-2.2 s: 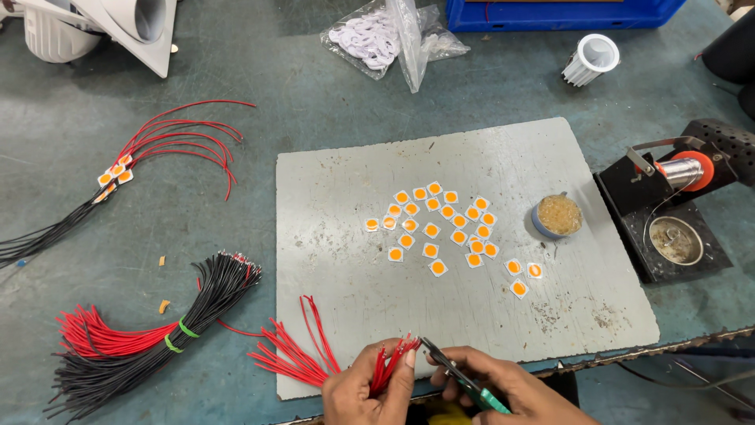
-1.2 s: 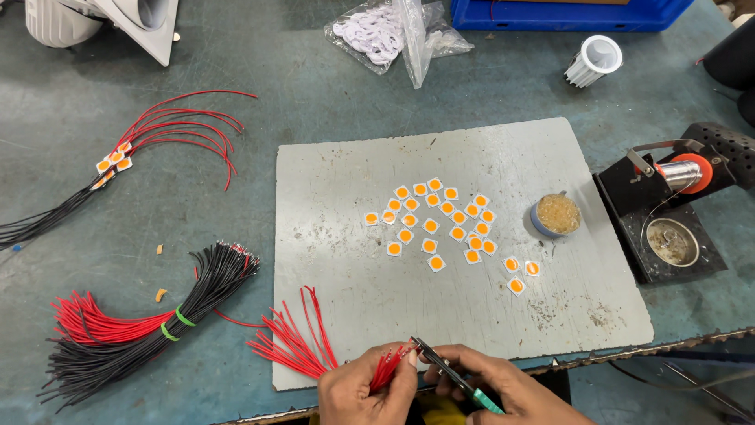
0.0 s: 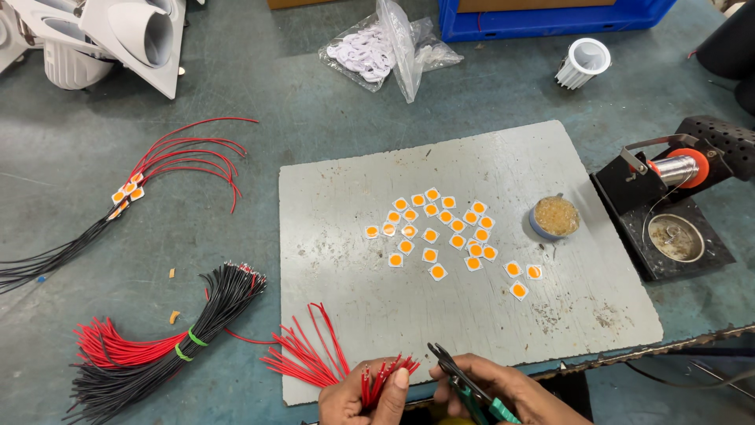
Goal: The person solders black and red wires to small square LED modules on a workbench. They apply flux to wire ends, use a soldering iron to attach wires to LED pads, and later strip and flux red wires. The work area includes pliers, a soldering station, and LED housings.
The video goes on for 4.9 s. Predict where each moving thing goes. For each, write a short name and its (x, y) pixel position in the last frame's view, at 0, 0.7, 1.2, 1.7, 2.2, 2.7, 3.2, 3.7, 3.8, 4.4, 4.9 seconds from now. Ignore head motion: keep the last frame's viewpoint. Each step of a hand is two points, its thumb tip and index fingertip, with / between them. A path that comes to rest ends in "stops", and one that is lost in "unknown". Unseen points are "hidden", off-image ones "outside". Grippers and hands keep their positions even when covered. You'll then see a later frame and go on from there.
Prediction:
green-handled wire stripper pliers: (474, 391) (474, 400) (468, 392) (475, 392) (476, 392) (472, 393) (482, 377) (466, 401) (466, 400) (468, 399) (474, 375)
left hand: (401, 371)/(399, 360) (402, 368)/(401, 357) (404, 361)/(401, 347) (411, 367)/(417, 367) (414, 371)/(422, 369) (412, 373)/(419, 371) (393, 366)/(399, 368) (406, 374)/(411, 370) (408, 374)/(413, 370) (409, 374)/(414, 371) (412, 363)/(414, 361)
right hand: (477, 411)/(443, 371) (469, 422)/(438, 379) outside/(437, 370) outside/(444, 365) outside/(443, 369) (486, 424)/(438, 373) (501, 419)/(456, 357) outside/(427, 377) outside/(428, 376) outside/(437, 379) (466, 399)/(440, 359)

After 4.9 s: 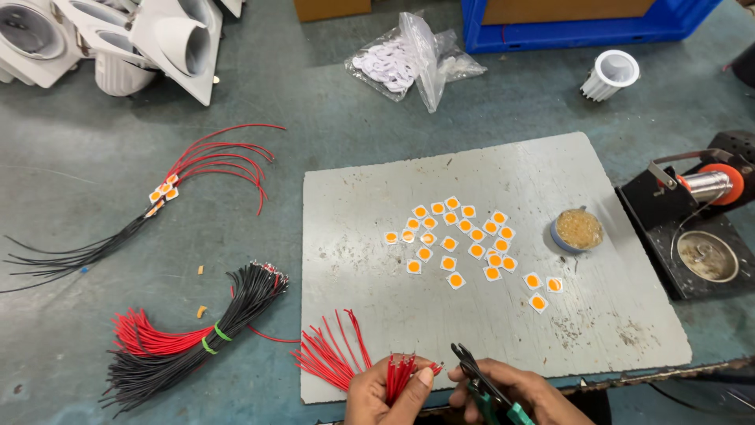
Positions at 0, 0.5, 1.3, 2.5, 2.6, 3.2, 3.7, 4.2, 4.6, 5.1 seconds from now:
left hand: (426, 373)/(428, 371) (411, 363)/(412, 353) (420, 367)/(420, 365) (425, 364)/(423, 350) (425, 363)/(425, 354) (423, 364)/(423, 357) (417, 358)/(418, 347) (428, 365)/(429, 359) (428, 371)/(431, 351) (430, 371)/(428, 360)
right hand: (481, 414)/(455, 371) (483, 412)/(455, 375) (478, 424)/(451, 383) outside/(446, 376) (475, 424)/(448, 376) (476, 422)/(448, 374) (471, 422)/(446, 379) outside/(452, 384) outside/(457, 380) outside/(469, 370)

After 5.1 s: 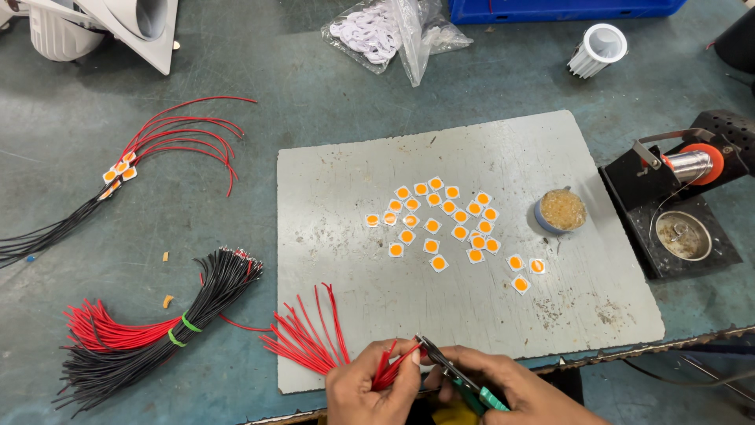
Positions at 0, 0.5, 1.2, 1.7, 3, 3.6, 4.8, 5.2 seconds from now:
green-handled wire stripper pliers: (465, 380) (462, 384) (459, 378) (463, 357) (478, 372) (477, 374) (481, 367) (474, 375)
left hand: (411, 356)/(410, 344) (409, 356)/(409, 346) (408, 354)/(413, 350) (408, 341)/(410, 339) (416, 340)/(415, 335) (421, 348)/(416, 344) (407, 344)/(403, 333) (411, 344)/(407, 336)
right hand: (490, 420)/(450, 352) (483, 418)/(448, 353) (469, 411)/(428, 359) (452, 382)/(430, 337) (479, 397)/(448, 349) (475, 406)/(442, 344) (476, 392)/(440, 349) (465, 397)/(441, 359)

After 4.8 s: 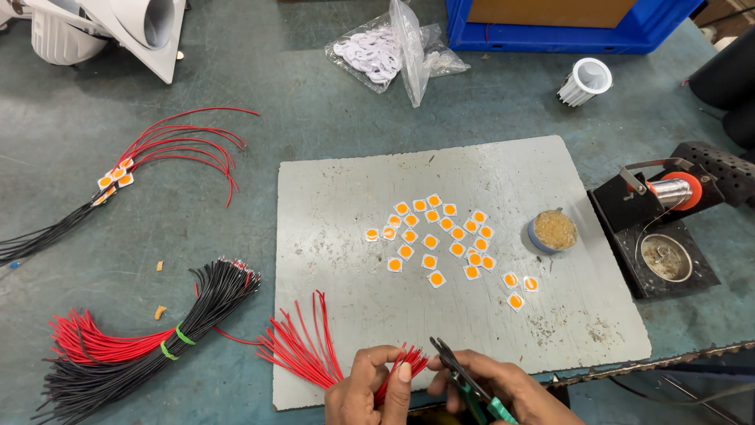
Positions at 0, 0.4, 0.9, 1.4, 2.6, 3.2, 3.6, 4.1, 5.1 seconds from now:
bunch of loose red wires: (319, 371) (318, 372) (313, 369) (318, 371) (348, 375) (355, 376) stops
green-handled wire stripper pliers: (474, 386) (467, 394) (475, 162) (476, 152) stops
left hand: (402, 362)/(397, 350) (406, 361)/(402, 353) (385, 361)/(394, 343) (391, 348)/(397, 353) (423, 364)/(425, 344) (432, 368)/(429, 358) (428, 360)/(431, 348) (427, 364)/(433, 356) (436, 372)/(441, 359)
right hand: (473, 412)/(435, 367) (459, 417)/(435, 377) (441, 199)/(438, 135) (423, 270)/(407, 242) (438, 352)/(428, 333) (444, 360)/(431, 335) (444, 356)/(428, 346) (446, 348)/(429, 345) (449, 359)/(445, 326)

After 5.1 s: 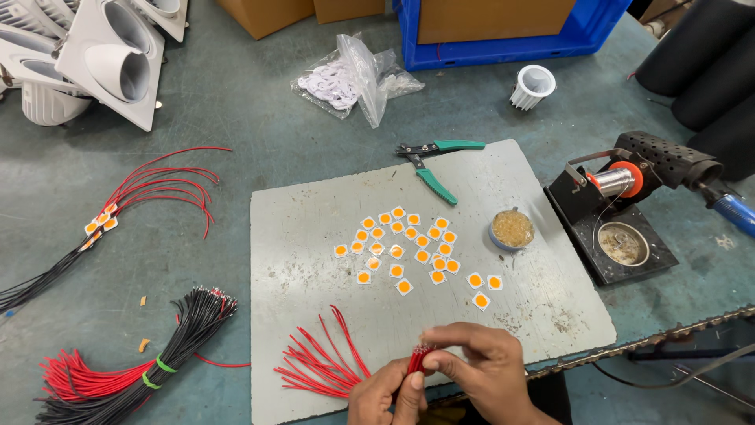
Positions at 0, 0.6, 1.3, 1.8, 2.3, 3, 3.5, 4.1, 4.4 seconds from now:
bunch of loose red wires: (339, 380) (335, 376) (270, 402) (334, 394) (338, 394) stops
small blue tub of flux: (512, 231) (512, 231) (513, 233) (474, 340) (454, 370) (454, 374) (454, 376) (462, 362) (456, 373)
left hand: (419, 373)/(426, 360) (422, 376)/(414, 353) (341, 396)/(337, 400) (405, 415)/(399, 420) (399, 416)/outside (403, 417)/outside (402, 416)/outside stops
right hand: (429, 358)/(424, 327) (422, 353)/(407, 369) (491, 260)/(547, 185) (472, 366)/(517, 310) (447, 397)/(505, 368) (444, 390)/(504, 380) (444, 391)/(502, 388) (457, 386)/(524, 357) (444, 392)/(518, 371)

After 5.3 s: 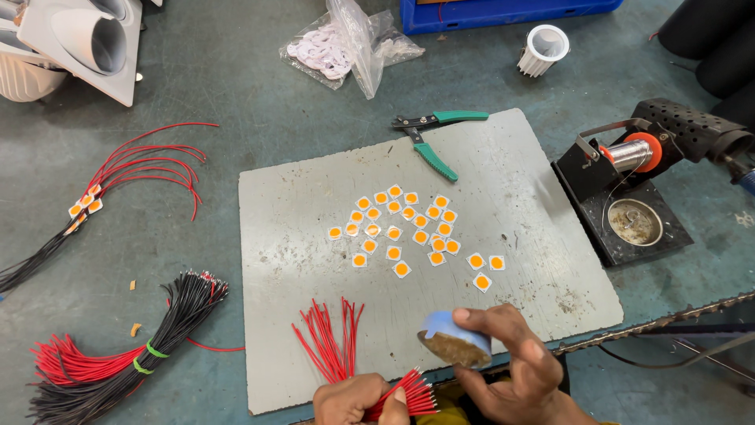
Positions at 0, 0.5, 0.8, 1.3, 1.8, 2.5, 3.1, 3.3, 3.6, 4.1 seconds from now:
small blue tub of flux: (455, 341) (451, 346) (446, 353) (443, 363) (450, 352) (439, 352) (438, 348) (435, 357) (433, 362) (441, 353)
left hand: (394, 391)/(383, 412) (393, 389)/(373, 417) (393, 391)/(370, 417) (389, 394)/(366, 419) (387, 395)/(362, 419) (381, 378)/(372, 399) (386, 376)/(374, 397) (382, 381)/(367, 407) stops
right hand: (453, 358)/(526, 345) (449, 368)/(527, 331) (438, 378)/(522, 340) (432, 379)/(514, 373) (444, 362)/(528, 359) (442, 372)/(523, 334) (439, 370)/(520, 330) (431, 377)/(519, 347) (427, 379)/(514, 361) (437, 371)/(526, 350)

